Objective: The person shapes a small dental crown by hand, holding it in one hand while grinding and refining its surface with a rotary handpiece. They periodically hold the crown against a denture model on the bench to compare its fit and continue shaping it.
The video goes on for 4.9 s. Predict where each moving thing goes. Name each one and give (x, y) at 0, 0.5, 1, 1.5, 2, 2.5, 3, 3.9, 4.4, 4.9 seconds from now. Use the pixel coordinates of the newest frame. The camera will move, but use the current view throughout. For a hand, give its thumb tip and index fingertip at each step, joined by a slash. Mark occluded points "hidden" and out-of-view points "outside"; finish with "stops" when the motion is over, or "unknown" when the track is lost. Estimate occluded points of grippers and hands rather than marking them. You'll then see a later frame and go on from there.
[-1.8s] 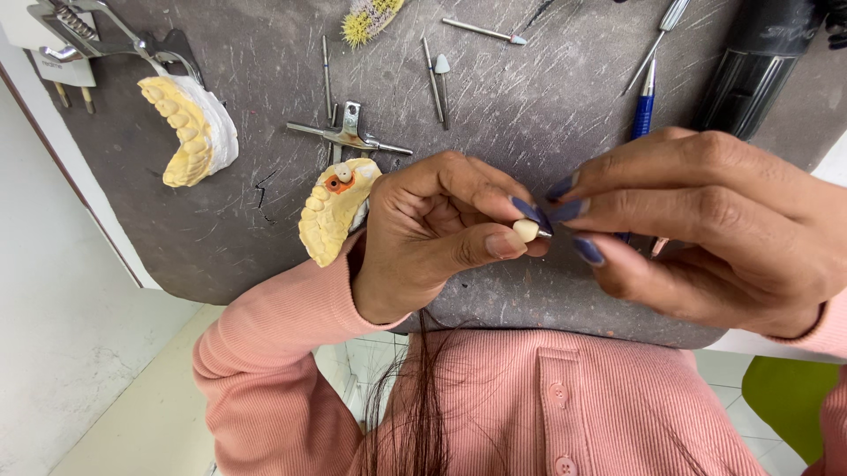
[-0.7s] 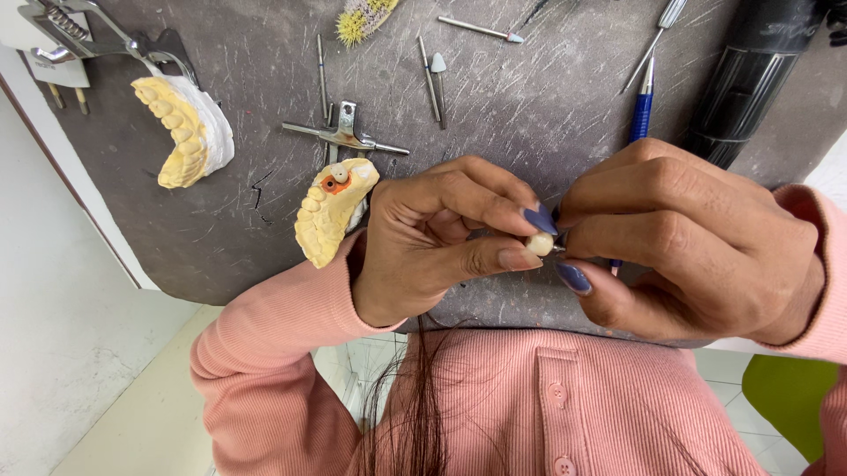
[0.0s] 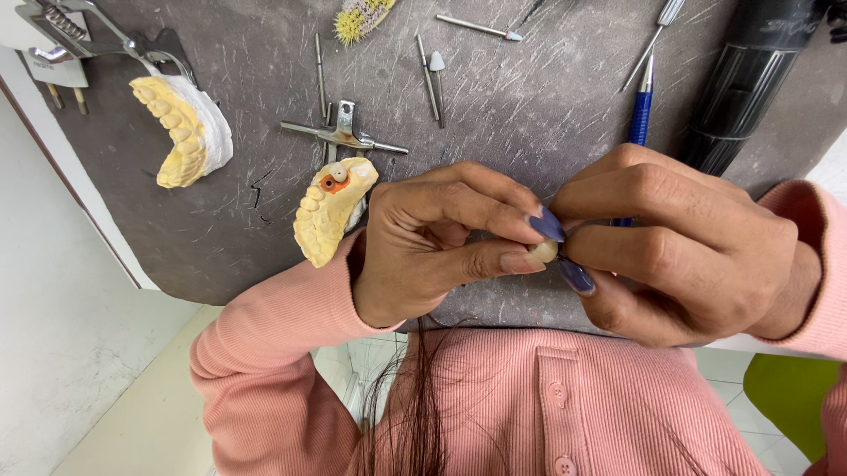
small ivory dental crown: (544, 251) (543, 260) (545, 254) (547, 213) (537, 201) (546, 195) (554, 186) (545, 206) (551, 194) (571, 162)
tiny metal implant post: (557, 261) (556, 271) hidden hidden hidden (525, 204) (531, 196) (529, 214) (532, 198) hidden
left hand: (516, 261)/(516, 243) (520, 271)/(521, 257) (516, 260)/(502, 208) (515, 230)/(494, 182) (505, 204)/(493, 171) (500, 193)/(490, 164) (503, 206)/(482, 172) (511, 228)/(489, 191) (499, 214)/(469, 206) (489, 214)/(471, 199)
right hand: (575, 265)/(576, 239) (563, 277)/(580, 241) (565, 284)/(544, 239) (574, 234)/(571, 190) (571, 220)/(561, 173) (570, 206)/(570, 161) (577, 191)/(579, 150) (571, 203)/(568, 163) (578, 191)/(584, 160) (600, 162)/(592, 126)

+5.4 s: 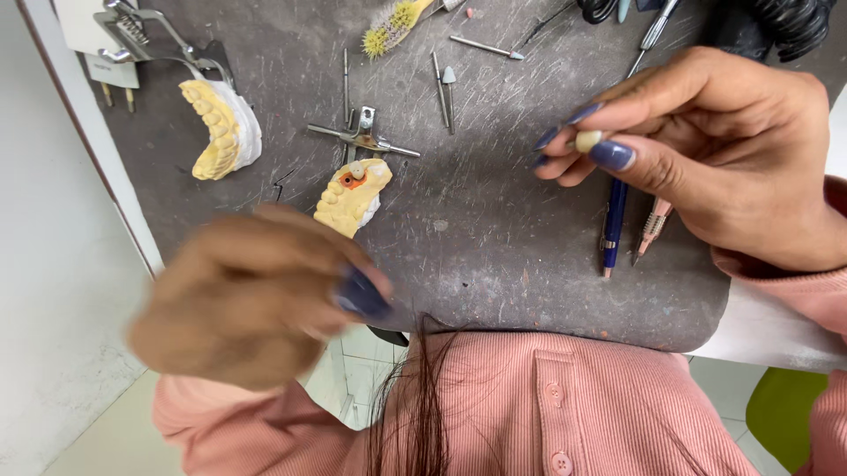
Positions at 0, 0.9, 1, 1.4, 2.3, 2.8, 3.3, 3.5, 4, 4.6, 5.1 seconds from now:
small ivory dental crown: (589, 140) (574, 147) (575, 147) (571, 152) (552, 185) (541, 193) (546, 200) (553, 195) (540, 188) (527, 189) (520, 230)
left hand: (358, 269)/(364, 287) (282, 19)/(298, 9) (287, 20)/(302, 11) (340, 6)/outside (552, 255)/(526, 243) (541, 226)/(515, 187) (539, 222)/(504, 188) (538, 225)/(498, 197) (518, 201)/(513, 203) (507, 187)/(505, 196) (495, 211)/(523, 228)
right hand: (618, 145)/(601, 124) (602, 148)/(573, 129) (599, 149)/(571, 129) (599, 152)/(566, 135) (581, 157)/(565, 131) (569, 197)/(549, 171) (577, 197)/(552, 181) (581, 194)/(556, 179) (566, 189)/(555, 162) (555, 195)/(548, 163) (532, 251)/(544, 192)

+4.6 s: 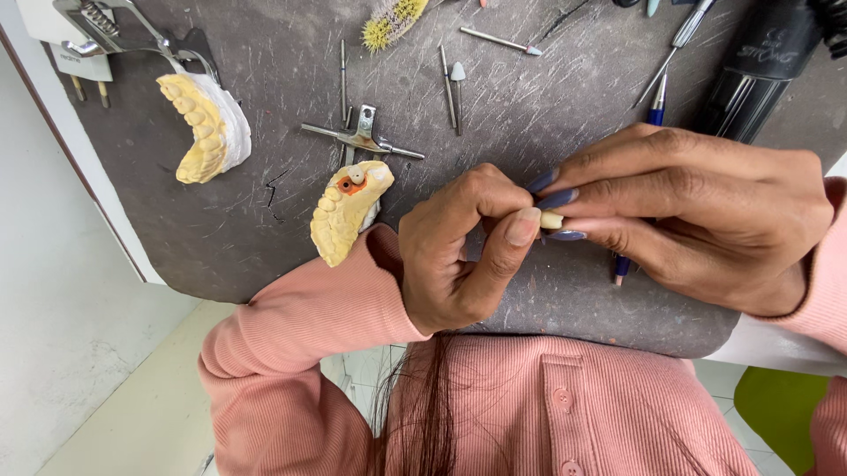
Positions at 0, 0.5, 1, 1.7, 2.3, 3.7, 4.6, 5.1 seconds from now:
small ivory dental crown: (551, 221) (542, 269) (541, 239) (548, 230) (553, 233) (555, 215) (543, 220) (653, 124)
tiny metal implant post: hidden hidden (524, 238) (534, 245) (544, 251) hidden hidden hidden
left hand: (528, 221)/(524, 225) (515, 248)/(543, 260) (508, 226)/(508, 246) (531, 242)/(512, 242) (522, 250)/(518, 249) (544, 242)/(525, 215) (526, 209)/(512, 215) (547, 177)/(526, 184)
right hand: (581, 226)/(576, 194) (555, 293)/(575, 236) (565, 251)/(570, 206) (571, 233)/(561, 197) (575, 235)/(560, 204) (583, 218)/(560, 217) (567, 228)/(571, 196) (650, 134)/(645, 97)

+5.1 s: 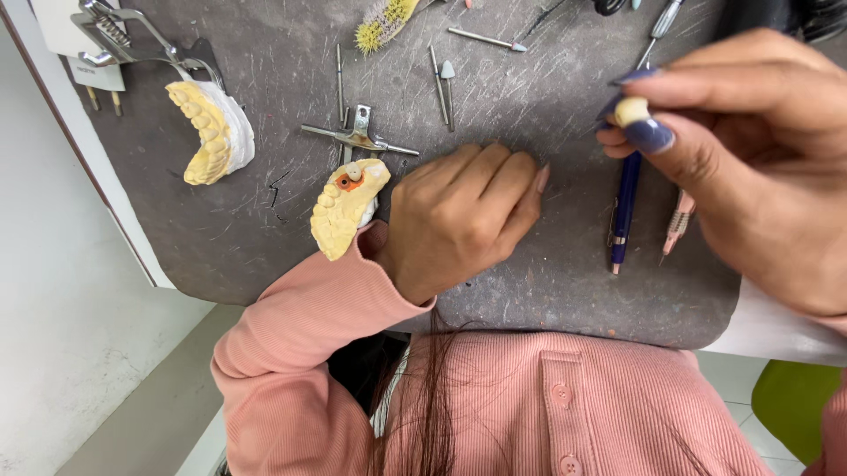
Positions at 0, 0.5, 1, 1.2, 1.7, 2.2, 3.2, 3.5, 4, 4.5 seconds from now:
small ivory dental crown: (633, 112) (598, 295) (617, 305) (608, 246) (574, 114) (560, 119) (568, 158) (576, 192) (572, 198) (568, 196)
black rotary handpiece: (750, 21) (750, 21) (725, 73) (797, 98) outside outside outside outside (845, 301) (830, 299)
left hand: (538, 172)/(517, 178) (595, 301)/(626, 284) (605, 309)/(606, 297) (589, 261)/(596, 230) (539, 132)/(574, 94) (540, 140)/(541, 109) (550, 178)/(533, 126) (553, 198)/(509, 145) (549, 213)/(503, 166) (545, 210)/(501, 167)
right hand: (631, 122)/(624, 87) (624, 287)/(626, 222) (721, 174)/(771, 176) (823, 182)/(771, 197) outside (721, 141)/(780, 98) (670, 204)/(713, 181) (674, 221)/(703, 204) (656, 232)/(707, 212) (640, 228)/(687, 213)

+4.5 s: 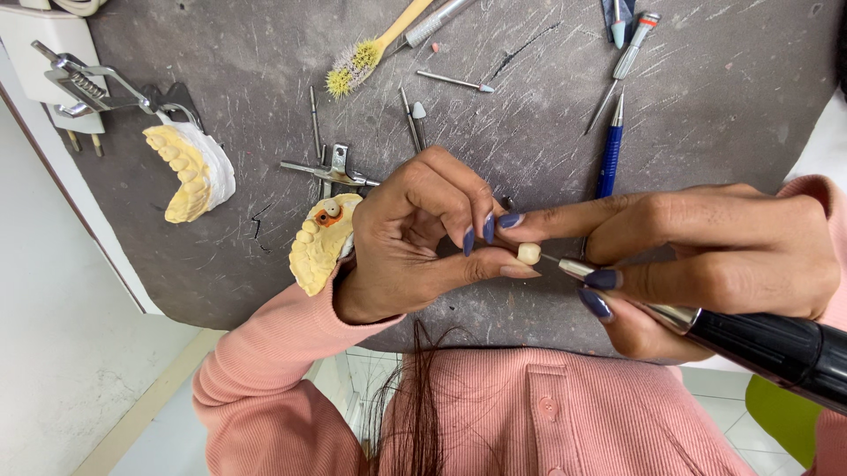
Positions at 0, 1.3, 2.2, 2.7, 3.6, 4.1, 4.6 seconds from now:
small ivory dental crown: (528, 253) (522, 242) (519, 252) (518, 252) (516, 258) (505, 261) (504, 263)
black rotary handpiece: (769, 345) (751, 321) (772, 322) (743, 340) (741, 341) (774, 319) (732, 361)
left hand: (509, 263)/(465, 227) (507, 251)/(463, 213) (502, 257)/(463, 223) (501, 259)/(461, 225) (500, 265)/(453, 239) (490, 263)/(490, 237) (492, 263)/(491, 243)
right hand: (587, 292)/(623, 285) (582, 274)/(614, 275) (578, 285)/(606, 278) (578, 290)/(608, 286) (573, 299)/(603, 293) (615, 296)/(625, 302) (568, 317)/(592, 301)

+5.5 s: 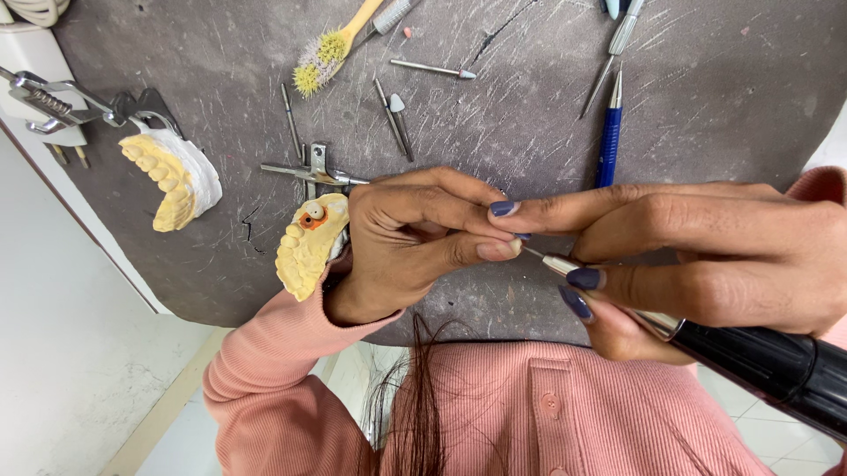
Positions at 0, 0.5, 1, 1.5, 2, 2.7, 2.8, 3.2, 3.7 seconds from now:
small ivory dental crown: (515, 246) (512, 242) (506, 222) (502, 228) (499, 231) (498, 233) (500, 235) (498, 236) (489, 230)
black rotary handpiece: (754, 362) (752, 356) (784, 324) (742, 347) (738, 340) (740, 348) (732, 347) (723, 345) (759, 312)
left hand: (500, 245)/(497, 223) (495, 240)/(494, 223) (487, 231)/(494, 208) (486, 233)/(489, 215) (483, 234)/(488, 217) (483, 235)/(486, 220) (484, 237)/(485, 221) (484, 238)/(480, 222) (475, 234)/(476, 211)
right hand: (568, 286)/(603, 286) (568, 290)/(602, 284) (608, 279)/(626, 276) (564, 291)/(598, 277) (595, 295)/(591, 272) (559, 291)/(590, 274) (563, 298)/(589, 278) (571, 303)/(581, 278) (577, 267)/(604, 269)

